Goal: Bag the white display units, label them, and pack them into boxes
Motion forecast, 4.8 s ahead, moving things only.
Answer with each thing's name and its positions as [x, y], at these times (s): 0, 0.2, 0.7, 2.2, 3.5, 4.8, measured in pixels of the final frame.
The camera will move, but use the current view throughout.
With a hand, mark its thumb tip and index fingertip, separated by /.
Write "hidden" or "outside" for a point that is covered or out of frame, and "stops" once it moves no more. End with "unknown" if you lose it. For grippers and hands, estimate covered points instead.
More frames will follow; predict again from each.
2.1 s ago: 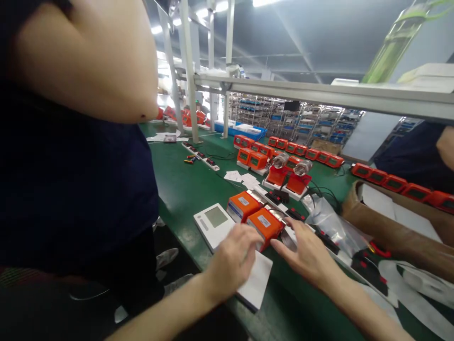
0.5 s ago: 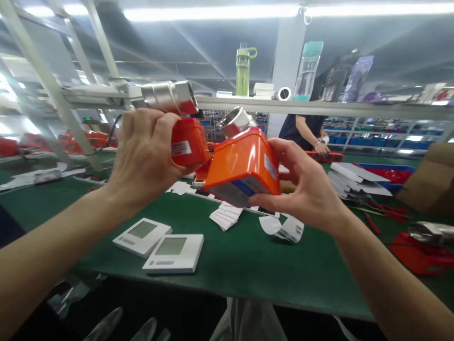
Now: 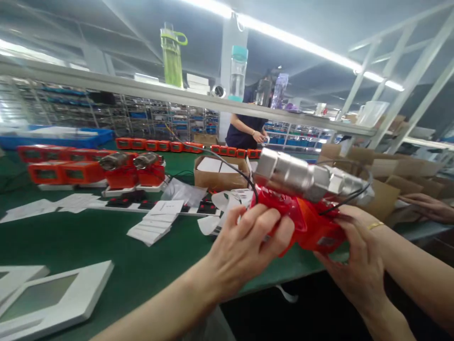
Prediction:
orange actuator with metal valve: [280, 204] [292, 232] [284, 228] hidden [243, 235] [243, 235]
orange actuator with metal valve: [323, 220] [324, 243] [311, 238] hidden hidden [245, 239]
white display unit: [55, 300] [55, 300] [55, 300] [55, 300] [55, 300] [169, 272]
white display unit: [14, 280] [14, 280] [14, 280] [14, 280] [103, 290] [86, 295]
left hand: [272, 234]/[290, 223] [284, 255]/[297, 243] [281, 244]/[290, 232] outside [100, 278]/[96, 266] [170, 311]/[179, 248]
right hand: [315, 241]/[343, 220] [325, 263]/[332, 241] [317, 258]/[314, 241] [189, 283]/[182, 269] [180, 204]/[183, 201] [181, 209]/[182, 217]

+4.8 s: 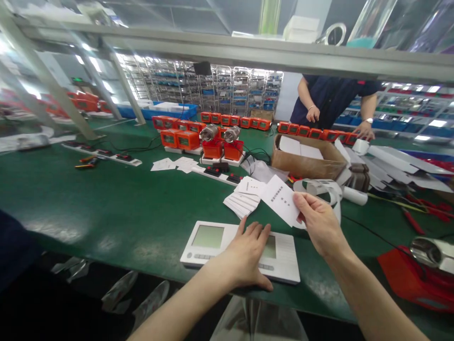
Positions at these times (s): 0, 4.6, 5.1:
clear plastic bag: hidden [305, 272] [292, 259]
left hand: [275, 292]/[273, 229] [278, 232]/[279, 234] [322, 316]/[323, 293]

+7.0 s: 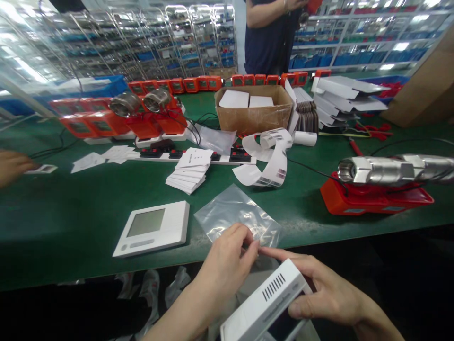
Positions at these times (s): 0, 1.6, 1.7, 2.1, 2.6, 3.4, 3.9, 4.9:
white display unit: [268, 307] hidden hidden [313, 309] [304, 293] [308, 294] [311, 276] [309, 269]
clear plastic bag: [237, 219] [252, 220] [253, 220] [254, 220] [257, 223] [254, 220] [238, 230] [238, 228]
left hand: [256, 244]/[254, 250] [258, 247]/[261, 249] [260, 251]/[264, 253] [262, 248]/[267, 251] [257, 242]/[260, 248] [259, 252]/[266, 253] [260, 272]/[275, 264] [268, 272]/[276, 277]

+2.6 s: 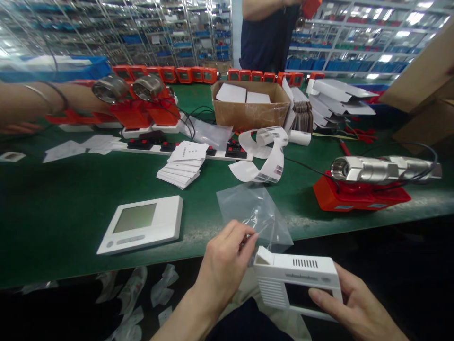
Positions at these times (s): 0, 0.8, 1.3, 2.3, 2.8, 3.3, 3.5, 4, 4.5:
white display unit: [298, 284] [301, 285] [303, 269] [301, 262] [294, 263] [285, 266] [285, 262] [278, 264] [273, 251]
clear plastic bag: [253, 218] [250, 215] [234, 225] [235, 223] [233, 233] [225, 226] [238, 222] [237, 226] [244, 226]
left hand: [254, 236]/[256, 243] [255, 247]/[262, 247] [256, 266]/[271, 258] [264, 265]/[272, 270] [270, 270]/[282, 278] [257, 256]/[270, 259] [266, 266]/[277, 269] [271, 277]/[281, 278] [271, 279]/[281, 268]
right hand: [308, 289]/[297, 267] [314, 271]/[299, 264] [316, 260]/[304, 256] [315, 258]/[305, 248] [307, 262]/[299, 248] [301, 269]/[290, 255] [303, 269]/[289, 254] [298, 267]/[284, 253] [293, 264]/[276, 257]

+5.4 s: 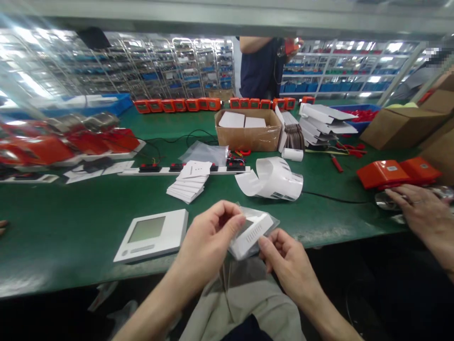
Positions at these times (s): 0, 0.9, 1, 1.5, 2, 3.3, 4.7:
white display unit: [250, 232] [219, 199] [218, 200] [231, 227] [234, 224] [229, 218] [229, 218]
clear plastic bag: [251, 231] [225, 195] [225, 196] [243, 229] [243, 231] [243, 217] [243, 217]
clear plastic bag: [206, 153] [206, 153] [206, 153] [206, 153] [206, 153] hidden [178, 185]
left hand: [245, 218]/[242, 226] [207, 188]/[205, 168] [209, 188]/[209, 175] [226, 264]/[239, 267] [237, 276]/[243, 268] [165, 191]/[174, 191] [138, 172]/[145, 194]
right hand: [259, 237]/[263, 252] [231, 178]/[226, 192] [229, 177]/[226, 193] [251, 245]/[234, 237] [260, 246]/[239, 239] unknown

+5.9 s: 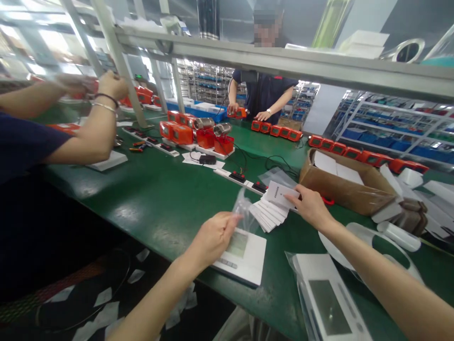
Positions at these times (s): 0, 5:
white display unit: [240, 254] outside
clear plastic bag: [243, 213] [236, 274]
left hand: [236, 219]/[244, 223] [239, 315]/[250, 317]
right hand: [287, 196]/[290, 198] outside

